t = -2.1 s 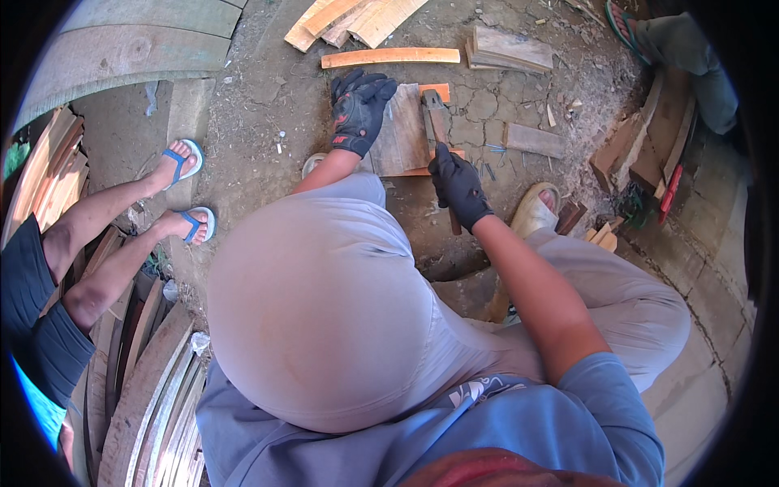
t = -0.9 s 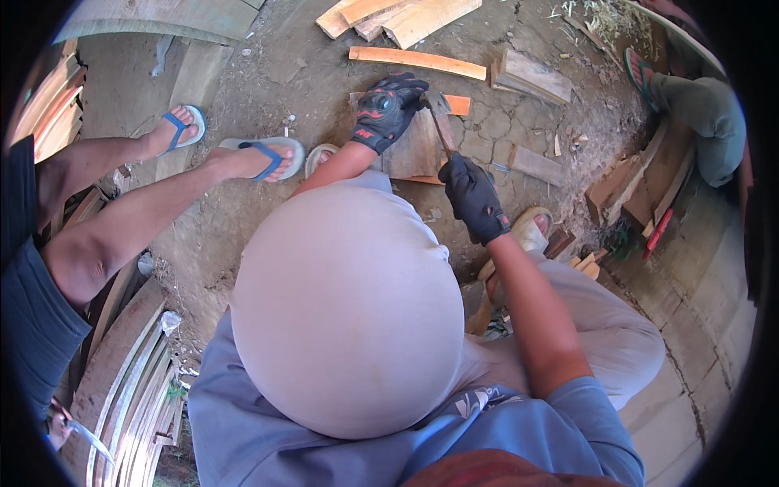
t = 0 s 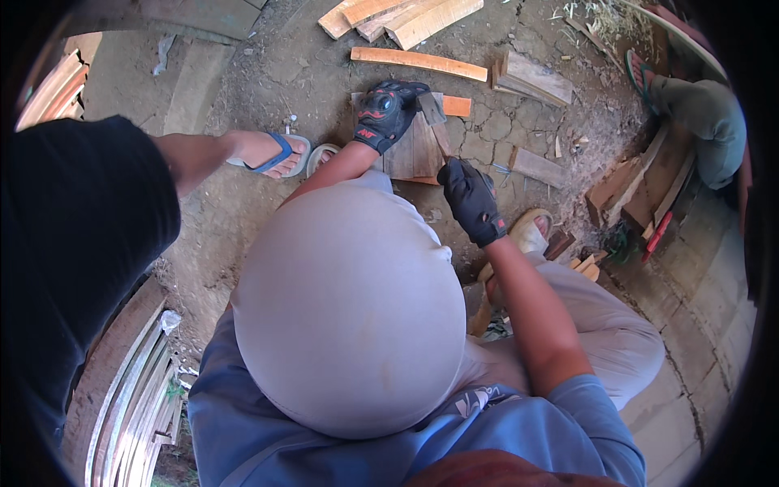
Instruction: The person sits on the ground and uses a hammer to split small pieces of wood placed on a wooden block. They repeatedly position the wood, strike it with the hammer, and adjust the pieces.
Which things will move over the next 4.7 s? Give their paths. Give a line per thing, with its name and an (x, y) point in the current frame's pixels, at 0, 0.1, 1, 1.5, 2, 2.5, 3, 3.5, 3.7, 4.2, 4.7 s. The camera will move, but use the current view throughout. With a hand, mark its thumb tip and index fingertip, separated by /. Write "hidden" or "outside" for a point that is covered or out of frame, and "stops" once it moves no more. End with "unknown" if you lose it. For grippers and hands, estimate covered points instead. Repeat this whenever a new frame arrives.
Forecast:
claw hammer with wooden handle: (446, 146) (445, 146) (490, 130) (476, 147) (469, 149) (460, 146) (477, 110) (465, 110) (467, 113) (458, 118) (468, 144)
left hand: (416, 99)/(426, 91) (415, 98)/(424, 90) (430, 185)/(450, 167) (439, 183)/(448, 172) (439, 176)/(449, 169) (437, 173)/(444, 167) (439, 181)/(446, 174) (434, 189)/(441, 156) (428, 113)/(418, 88) (434, 113)/(431, 104) (434, 113)/(433, 103)
right hand: (450, 162)/(446, 177) (450, 164)/(446, 179) (472, 148)/(480, 158) (465, 167)/(472, 156) (459, 172)/(466, 160) (459, 166)/(464, 160) (451, 130)/(468, 127) (437, 122)/(450, 124) (437, 120)/(447, 125) (433, 129)/(450, 129) (469, 164)/(474, 160)

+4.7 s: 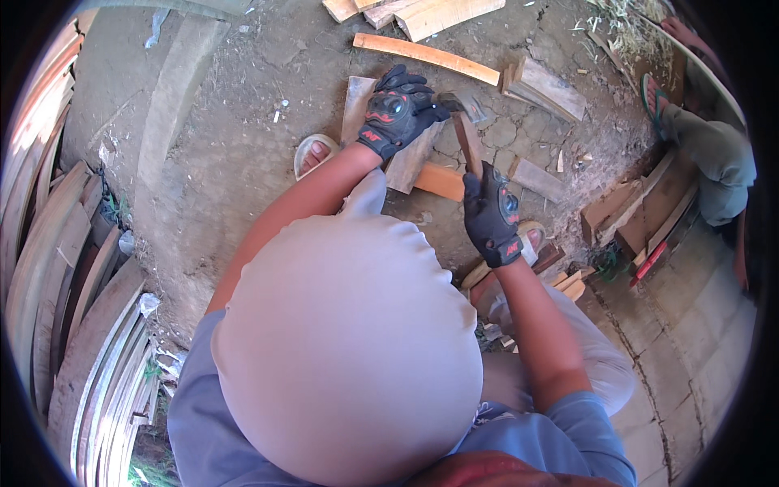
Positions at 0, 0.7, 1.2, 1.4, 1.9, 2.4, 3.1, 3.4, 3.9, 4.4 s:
claw hammer with wooden handle: (471, 151) (498, 147) (486, 148) (479, 149) (491, 149) (491, 148) (497, 149) (499, 145) (480, 153) (480, 147)
weathered short wooden plank: (415, 149) (430, 146) (426, 149) (426, 148) (427, 148) (427, 149) (429, 148) (427, 148) (432, 140) (430, 138)
left hand: (438, 112)/(439, 101) (458, 103)/(455, 91) (448, 106)/(446, 96) (446, 106)/(451, 85) (447, 106)/(448, 91) (448, 107)/(447, 91) (449, 106)/(447, 87) (451, 110)/(445, 81) (410, 169)/(438, 170) (435, 180)/(445, 175)
right hand: (470, 173)/(475, 168) (492, 177)/(496, 168) (479, 175)/(486, 163) (477, 175)/(484, 163) (478, 176)/(488, 168) (483, 177)/(494, 163) (482, 176)/(493, 167) (486, 174)/(497, 166) (474, 177)/(482, 177) (474, 173)/(483, 166)

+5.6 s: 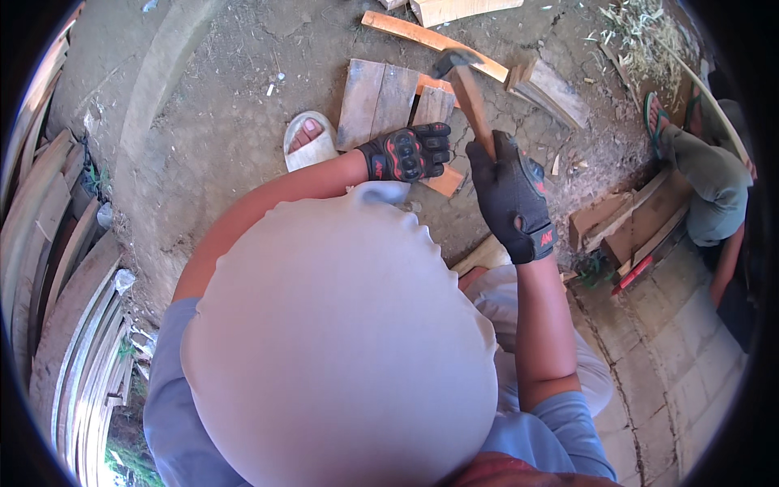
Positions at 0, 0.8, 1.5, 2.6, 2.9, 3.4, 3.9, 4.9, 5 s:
claw hammer with wooden handle: (478, 122) (499, 109) (494, 141) (497, 143) (478, 146) (496, 135) (485, 110) (477, 110) (476, 110)
left hand: (433, 168)/(440, 166) (433, 167)/(448, 165) (429, 183)/(430, 173) (430, 185)/(433, 171) (431, 182)/(433, 171) (433, 178)/(435, 171) (429, 181)/(437, 168) (424, 162)/(445, 155) (424, 163)/(445, 155)
right hand: (475, 150)/(487, 152) (490, 141)/(501, 138) (479, 171)/(494, 154) (480, 172)/(494, 157) (472, 178)/(483, 165) (469, 158)/(484, 155) (450, 117)/(464, 122) stops

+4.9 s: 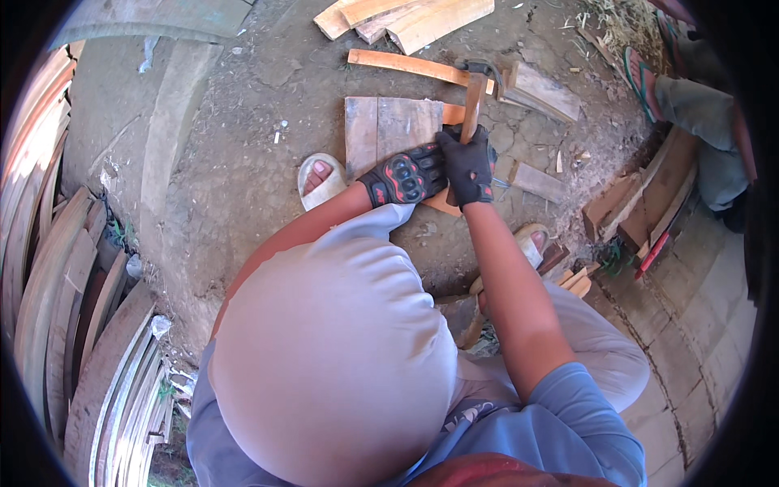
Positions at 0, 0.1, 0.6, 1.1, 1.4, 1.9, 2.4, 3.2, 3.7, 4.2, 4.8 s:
claw hammer with wooden handle: (470, 124) (469, 124) (483, 149) (471, 150) (462, 147) (486, 155) (461, 142) (466, 146) (507, 156) (454, 149) (513, 161)
left hand: (430, 183)/(450, 172) (431, 183)/(449, 172) (437, 189)/(439, 179) (433, 185)/(435, 181) stops
right hand: (441, 136)/(460, 137) (441, 136)/(461, 138) (483, 171)/(492, 165) (468, 176)/(477, 167) (467, 175)/(475, 163) (472, 176)/(481, 164) (468, 174)/(477, 163) (471, 176)/(481, 165) (465, 176)/(475, 168) stops

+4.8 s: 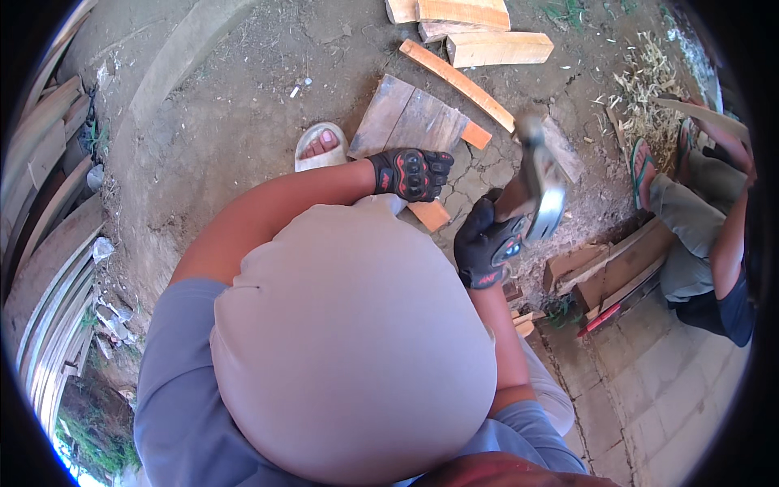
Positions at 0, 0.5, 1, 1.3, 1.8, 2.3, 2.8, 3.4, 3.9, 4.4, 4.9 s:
claw hammer with wooden handle: (514, 198) (456, 164) (488, 162) (471, 162) (484, 153) (538, 220) (538, 227) stops
short gray-brown wooden plank: (564, 149) (564, 149) (564, 149) (564, 149) (564, 149) (564, 149) (564, 149) (564, 149) (564, 149) (558, 149) (467, 157)
orange wooden batten: (427, 213) (427, 213) (427, 213) (427, 213) (427, 213) (427, 213) (427, 213) (445, 182) (448, 178) (448, 178) hidden
left hand: (431, 188)/(428, 187) (433, 191)/(433, 189) (431, 184)/(428, 181) (433, 184)/(431, 179) (430, 191)/(430, 186) (413, 181)/(429, 164) (393, 150)/(398, 120) (391, 96)/(387, 67) stops
right hand: (465, 192)/(474, 195) (453, 188)/(463, 188) (475, 172)/(482, 178) (467, 179)/(477, 185) (471, 175)/(480, 182) (530, 230)/(538, 233) (462, 236)/(479, 231) (444, 199)/(460, 177) (472, 175)/(497, 155) (552, 164)/(572, 152) (458, 159)/(478, 164)

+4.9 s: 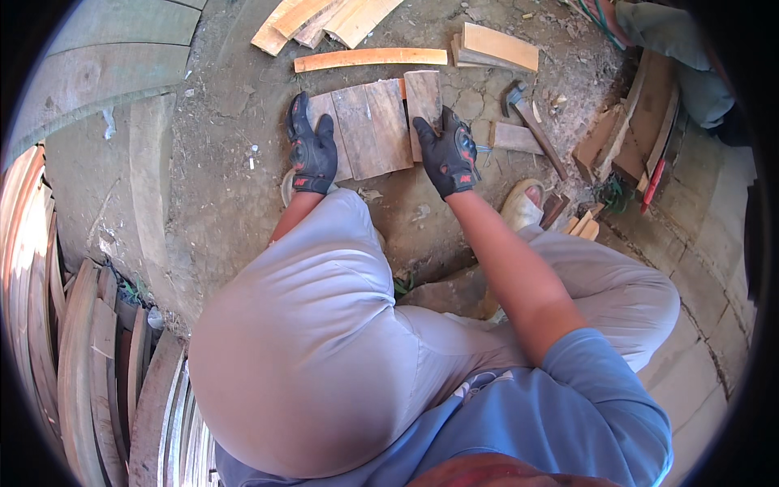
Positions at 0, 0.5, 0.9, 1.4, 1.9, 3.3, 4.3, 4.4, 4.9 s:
right hand: (417, 122)/(441, 111) (423, 124)/(435, 116) (422, 126)/(436, 116) (421, 128)/(435, 116) (423, 129)/(436, 116) (459, 177)/(467, 158) (457, 181)/(465, 169) (458, 180)/(467, 171) (461, 175)/(471, 169)

